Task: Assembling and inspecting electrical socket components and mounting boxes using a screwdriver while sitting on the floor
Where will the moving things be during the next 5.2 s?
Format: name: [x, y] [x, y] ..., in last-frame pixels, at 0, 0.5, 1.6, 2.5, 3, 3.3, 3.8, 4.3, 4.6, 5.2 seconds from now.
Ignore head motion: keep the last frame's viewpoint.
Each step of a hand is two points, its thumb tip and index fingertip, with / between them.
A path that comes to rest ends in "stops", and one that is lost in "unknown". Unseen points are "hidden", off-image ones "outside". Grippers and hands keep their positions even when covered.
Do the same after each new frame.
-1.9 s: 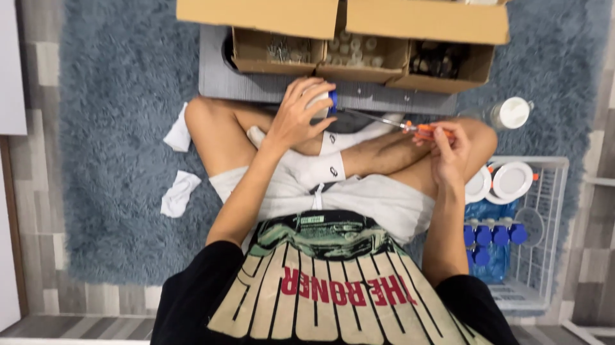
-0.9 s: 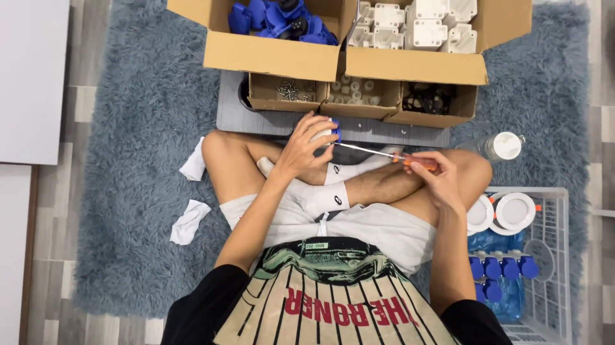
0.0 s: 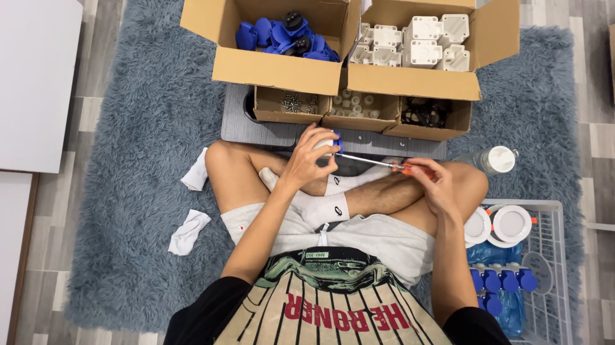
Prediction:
orange-handled screwdriver: [388, 165] [389, 166] [378, 205] [357, 221] [354, 215] stops
blue flip-lid socket with black back: [337, 143] [338, 143] [337, 144] [335, 148] [330, 143] [330, 158] [342, 190] [323, 180] [315, 182] [324, 189]
left hand: [333, 156]/[340, 149] [334, 157]/[339, 150] [293, 112]/[294, 108] [328, 164]/[341, 148] [332, 161]/[340, 138] [335, 172]/[336, 151] [348, 205]/[339, 185] [333, 193]/[318, 176] [326, 195]/[310, 178] [331, 204]/[319, 182]
right hand: [410, 169]/[409, 161] [413, 168]/[410, 163] [392, 204]/[389, 196] [372, 213]/[367, 206] [374, 199]/[369, 192] [372, 193]/[368, 188] [352, 180]/[346, 175] [379, 165]/[374, 165] [466, 124]/[460, 122] [502, 123]/[509, 113]

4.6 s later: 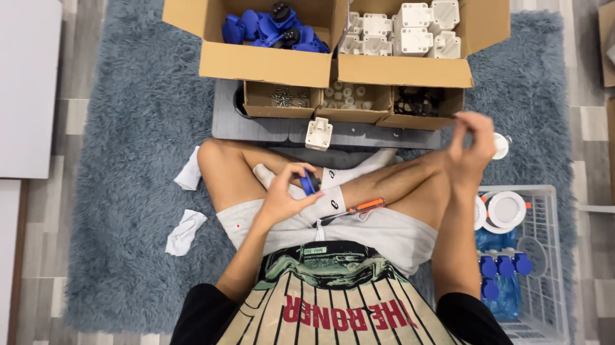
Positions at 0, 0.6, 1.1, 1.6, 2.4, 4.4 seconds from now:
blue flip-lid socket with black back: [308, 182] [318, 189] [320, 192] [322, 196] [336, 192] [332, 186]
clear jug with white lid: [498, 147] [498, 147] [486, 148] [499, 142] outside outside
left hand: [321, 195]/[303, 178] [327, 203]/[312, 182] [329, 207]/[317, 184] [330, 211]/[322, 188] [339, 207]/[330, 185] [338, 198]/[330, 178]
right hand: [462, 116]/[455, 114] [499, 112]/[505, 102] [466, 161]/[511, 139] [487, 138]/[533, 126] outside outside

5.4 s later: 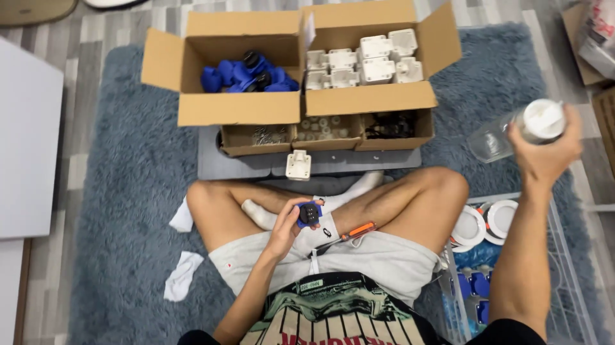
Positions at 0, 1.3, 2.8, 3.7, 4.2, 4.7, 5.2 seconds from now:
orange-handled screwdriver: [345, 237] [346, 230] [344, 275] [346, 276] [339, 276] [332, 280] [331, 276]
blue flip-lid socket with black back: [308, 214] [301, 217] [278, 264] [282, 275] [274, 272] [268, 267] [271, 263]
clear jug with white lid: [519, 131] [475, 152] stops
left hand: [297, 209]/[309, 202] [302, 208]/[306, 209] [287, 251]/[287, 255] [292, 261]/[292, 268] [287, 255]/[288, 263] [280, 251]/[279, 260] [283, 247]/[282, 257]
right hand: [512, 122]/[561, 104] [355, 238]/[352, 227] [359, 284]/[357, 273] [363, 279]/[352, 276] [354, 283]/[347, 280] [347, 289]/[342, 279] [347, 284]/[339, 276]

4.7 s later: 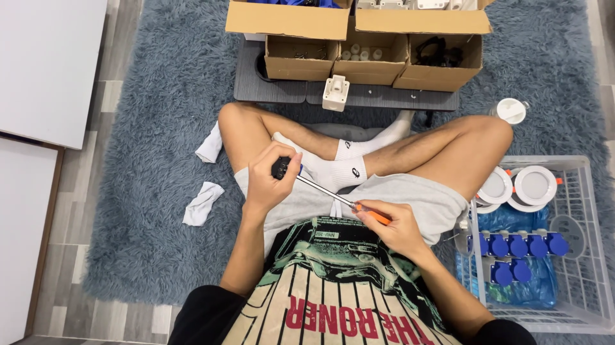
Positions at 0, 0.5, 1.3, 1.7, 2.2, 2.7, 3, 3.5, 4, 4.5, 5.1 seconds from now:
orange-handled screwdriver: [346, 201] [342, 202] [339, 206] [333, 206] [333, 200] [332, 200] [334, 197] [331, 197] [374, 181] [390, 185] [390, 185]
blue flip-lid socket with black back: [285, 169] [288, 167] [286, 163] [286, 163] [283, 161] [280, 160] [280, 158] [279, 155] [279, 158] [321, 181] [334, 187]
left hand: [300, 153]/[297, 163] [303, 152]/[300, 164] [302, 148]/[298, 158] [303, 149]/[297, 159] [296, 148]/[296, 160] [290, 145]/[292, 159] [290, 144]/[291, 158] [287, 142]/[288, 152] [298, 173]/[289, 147] [321, 166]/[333, 172] [324, 166]/[346, 175]
right hand: [360, 213]/[356, 203] [359, 212]/[351, 205] [357, 216]/[355, 204] [356, 217]/[355, 204] [348, 214]/[346, 202] [345, 212]/[340, 204] [346, 209]/[342, 201] [344, 206]/[337, 202] [387, 185]/[386, 177] [345, 200]/[344, 176] [327, 197]/[336, 170]

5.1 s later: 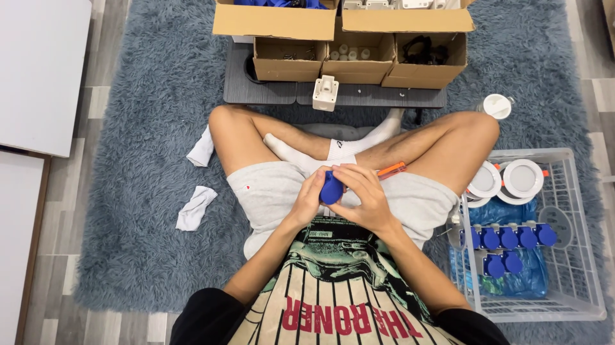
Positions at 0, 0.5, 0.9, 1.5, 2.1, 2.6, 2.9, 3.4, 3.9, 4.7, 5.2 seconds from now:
blue flip-lid socket with black back: [332, 189] [338, 197] [349, 195] [360, 182] [359, 183] [359, 184] [358, 184] [365, 190] [350, 191] [339, 182] [331, 173]
left hand: [321, 168]/[343, 177] [335, 187]/[349, 199] [355, 193]/[365, 193] [389, 318]/[409, 307] [408, 335]/[430, 330] [398, 333]/[413, 326] [379, 341]/outside [365, 255]/[365, 261] [337, 183]/[356, 169] [325, 170]/[348, 165] [327, 173]/[335, 151]
right hand: [325, 198]/[332, 171] [361, 190]/[348, 187] [354, 183]/[349, 178] [364, 171]/[359, 171] [362, 172]/[356, 173] [363, 172]/[357, 174] [361, 172]/[355, 174] [366, 182]/[367, 175] [347, 193]/[349, 184] [357, 180]/[354, 169] [332, 190]/[337, 175]

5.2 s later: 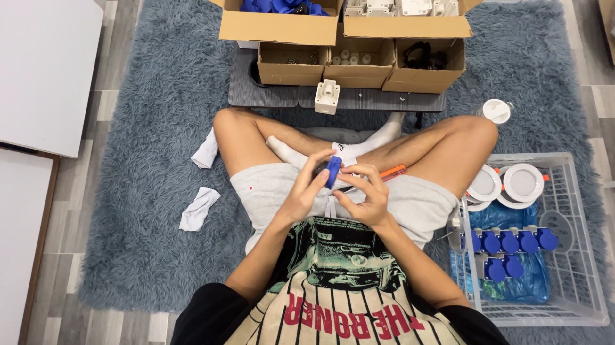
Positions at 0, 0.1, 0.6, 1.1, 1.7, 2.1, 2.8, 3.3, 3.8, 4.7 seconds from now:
left hand: [328, 172]/[336, 150] [335, 177]/[331, 146] [345, 190]/[338, 153] [334, 182]/[333, 157] [332, 180]/[332, 155] [335, 182]/[333, 158] [336, 193]/[336, 163] [326, 178]/[329, 161] [334, 176]/[333, 157] [337, 174]/[336, 159]
right hand: [332, 189]/[337, 174] [339, 184]/[342, 167] [341, 178]/[348, 155] [342, 182]/[341, 158] [337, 180]/[341, 163] [340, 181]/[342, 156] [339, 184]/[341, 164] [329, 188]/[332, 165] [344, 171]/[339, 155] [342, 174]/[344, 152]

